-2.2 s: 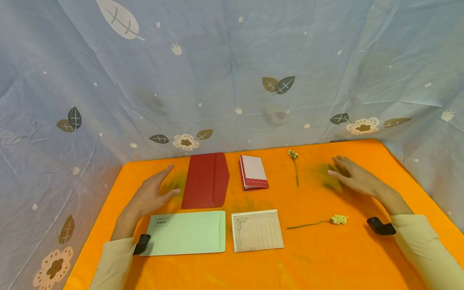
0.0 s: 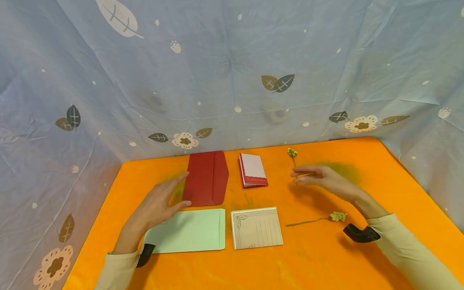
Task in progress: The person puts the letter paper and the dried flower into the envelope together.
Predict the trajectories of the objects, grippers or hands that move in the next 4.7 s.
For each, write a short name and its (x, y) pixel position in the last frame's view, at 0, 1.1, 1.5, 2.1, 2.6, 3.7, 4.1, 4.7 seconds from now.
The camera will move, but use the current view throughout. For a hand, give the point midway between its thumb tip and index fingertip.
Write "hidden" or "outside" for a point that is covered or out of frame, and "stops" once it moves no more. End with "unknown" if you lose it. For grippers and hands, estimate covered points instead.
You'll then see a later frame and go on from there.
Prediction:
left hand: (190, 189) (203, 205) (209, 215) (214, 225) (218, 232) stops
right hand: (299, 175) (272, 194) (263, 200) (249, 211) (237, 223) (225, 236) (222, 237) (227, 237)

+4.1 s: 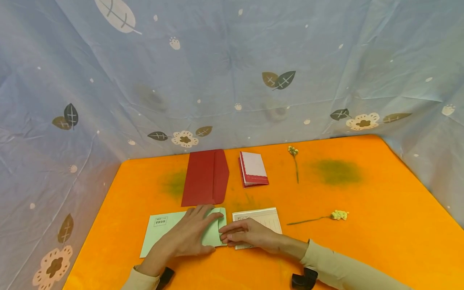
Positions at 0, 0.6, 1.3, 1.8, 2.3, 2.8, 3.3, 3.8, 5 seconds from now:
beige lined letter paper: (257, 228) (257, 228) (257, 228) (257, 228) (257, 228) (257, 228) (257, 227) (258, 225) (248, 222)
right hand: (223, 236) (228, 236) (249, 214) (267, 204) (275, 204) (273, 211) (271, 217) (273, 217) (270, 208)

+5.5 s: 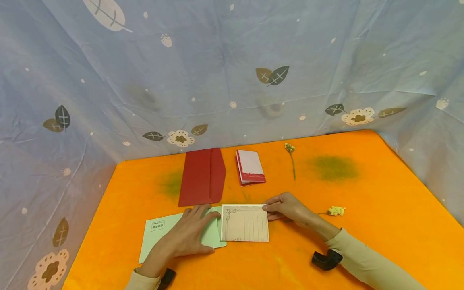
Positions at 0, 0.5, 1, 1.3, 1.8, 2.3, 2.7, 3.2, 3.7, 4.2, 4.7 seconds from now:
beige lined letter paper: (245, 222) (245, 224) (244, 225) (242, 225) (239, 225) (232, 226) (230, 226) (228, 226) stops
right hand: (265, 208) (264, 209) (262, 209) (260, 208) (256, 208) (251, 210) (249, 209) (249, 210) (256, 212) (254, 215) (247, 215)

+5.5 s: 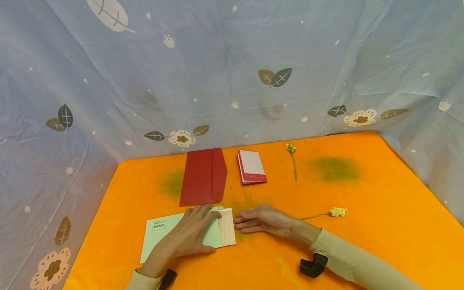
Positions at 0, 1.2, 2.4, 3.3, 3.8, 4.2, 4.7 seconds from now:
right hand: (240, 217) (227, 223) (232, 223) (269, 207) (301, 200) (318, 197) (328, 201)

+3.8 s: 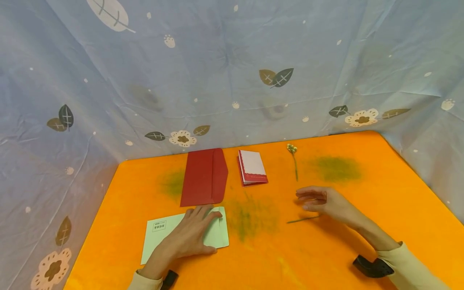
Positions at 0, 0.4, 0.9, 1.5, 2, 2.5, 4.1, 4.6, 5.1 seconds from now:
pale yellow dried flower: (315, 217) (315, 217) (315, 217) (315, 217) (315, 217) (327, 216) hidden hidden (274, 207)
right hand: (302, 200) (319, 197) (329, 202) (339, 212) stops

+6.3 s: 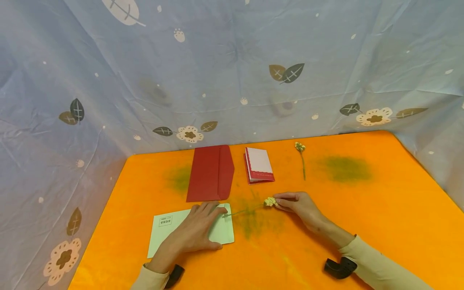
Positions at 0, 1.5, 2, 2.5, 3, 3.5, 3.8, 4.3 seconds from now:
pale yellow dried flower: (260, 207) (245, 211) (240, 215) (234, 216) (232, 218) stops
right hand: (279, 199) (262, 206) (256, 209) (249, 213) (245, 215) (239, 217) (236, 216) (244, 210)

